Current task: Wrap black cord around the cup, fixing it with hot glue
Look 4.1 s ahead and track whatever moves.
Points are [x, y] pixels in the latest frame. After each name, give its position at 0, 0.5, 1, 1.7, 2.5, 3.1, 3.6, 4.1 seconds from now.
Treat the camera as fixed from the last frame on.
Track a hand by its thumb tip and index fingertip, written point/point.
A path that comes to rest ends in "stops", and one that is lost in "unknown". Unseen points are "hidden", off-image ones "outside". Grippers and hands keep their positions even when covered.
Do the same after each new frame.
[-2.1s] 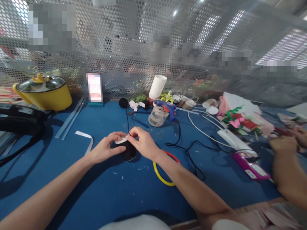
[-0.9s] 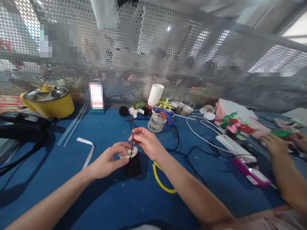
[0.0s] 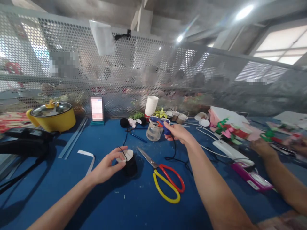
blue hot glue gun: [162, 123] [164, 119] [149, 155] [146, 160] [145, 157] [146, 158] [148, 156] [148, 156]
left hand: [126, 161]/[123, 165] [124, 159]/[121, 162] [125, 154]/[121, 158] [124, 154]/[121, 157] [124, 154]/[121, 158] stops
right hand: [163, 123]/[167, 130] [162, 125]/[163, 126] [144, 161]/[146, 166] [142, 163]/[141, 163] [143, 162]/[143, 165] stops

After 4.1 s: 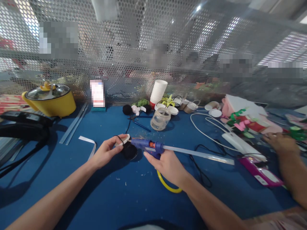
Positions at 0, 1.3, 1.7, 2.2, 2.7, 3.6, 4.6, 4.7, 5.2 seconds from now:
blue hot glue gun: [150, 146] [147, 149] [152, 142] [151, 142] [149, 147] [164, 124] [170, 112] stops
left hand: [125, 145]/[121, 149] [125, 145]/[122, 147] [124, 145]/[121, 148] [124, 145]/[121, 148] [125, 145]/[121, 148] [125, 144]/[121, 148] [127, 148]/[123, 151] stops
right hand: [146, 152]/[147, 155] [145, 154]/[143, 154] [148, 148]/[149, 156] [147, 150]/[149, 158] [145, 154]/[146, 157] [160, 131]/[163, 133] [137, 132]/[136, 137] [124, 138]/[127, 146] [131, 134]/[130, 138]

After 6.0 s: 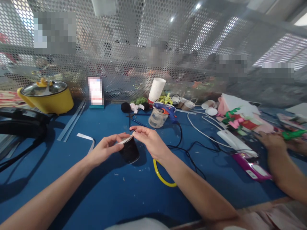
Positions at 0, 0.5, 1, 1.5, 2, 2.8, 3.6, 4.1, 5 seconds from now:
blue hot glue gun: [166, 109] [166, 109] [166, 109] [166, 109] [166, 109] [166, 109] [166, 109] [163, 119] [146, 147]
right hand: [133, 133]/[135, 135] [136, 134]/[136, 135] [136, 136]/[136, 136] [136, 138]/[138, 139] [134, 141]/[135, 141] [132, 144]/[134, 145] [163, 109]/[166, 115] [154, 130]/[151, 128] [141, 153]/[144, 159]

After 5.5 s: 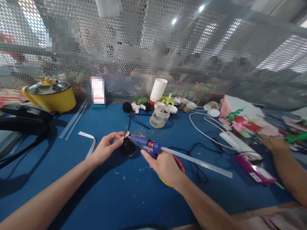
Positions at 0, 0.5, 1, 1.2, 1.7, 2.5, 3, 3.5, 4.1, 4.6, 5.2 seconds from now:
blue hot glue gun: [148, 145] [146, 147] [149, 143] [147, 145] [151, 142] stops
right hand: [143, 151]/[145, 156] [142, 152]/[143, 155] [144, 151]/[144, 156] [143, 151]/[145, 157] [145, 147]/[148, 156] [145, 147]/[149, 157] [146, 145]/[150, 156] [146, 145]/[150, 157] [146, 146]/[150, 158] stops

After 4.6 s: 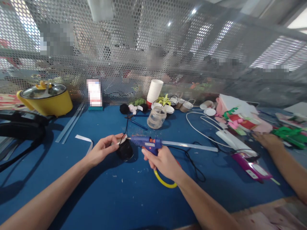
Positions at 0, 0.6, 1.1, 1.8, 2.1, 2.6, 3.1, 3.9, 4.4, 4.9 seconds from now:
blue hot glue gun: [149, 142] [149, 142] [148, 145] [147, 146] [148, 142] [148, 140] [162, 115] [164, 111] stops
right hand: [143, 149]/[147, 160] [142, 149]/[147, 160] [142, 152]/[146, 162] [141, 153]/[145, 163] [143, 148]/[147, 159] [143, 146]/[146, 157] [159, 121]/[160, 124] [168, 111]/[168, 115] [167, 107]/[170, 112] [120, 133]/[122, 143]

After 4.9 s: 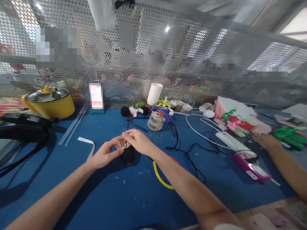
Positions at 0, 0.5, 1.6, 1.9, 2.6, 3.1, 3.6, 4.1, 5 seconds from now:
black cord: [127, 130] [127, 131] [136, 130] [136, 132] [136, 133] [134, 134] [134, 134] [133, 135] [130, 133]
left hand: [125, 148]/[119, 153] [125, 148]/[119, 152] [122, 147]/[121, 150] [121, 149]/[121, 151] [128, 156]/[125, 159] [126, 155]/[126, 151] [128, 153]/[127, 153] [129, 155]/[128, 152] [128, 148]/[123, 150]
right hand: [122, 135]/[124, 145] [124, 135]/[125, 145] [136, 137]/[138, 138] [135, 137]/[135, 140] [135, 138]/[134, 141] [133, 140]/[132, 142] [133, 142]/[134, 144] [133, 143]/[135, 146] [172, 105]/[173, 113]

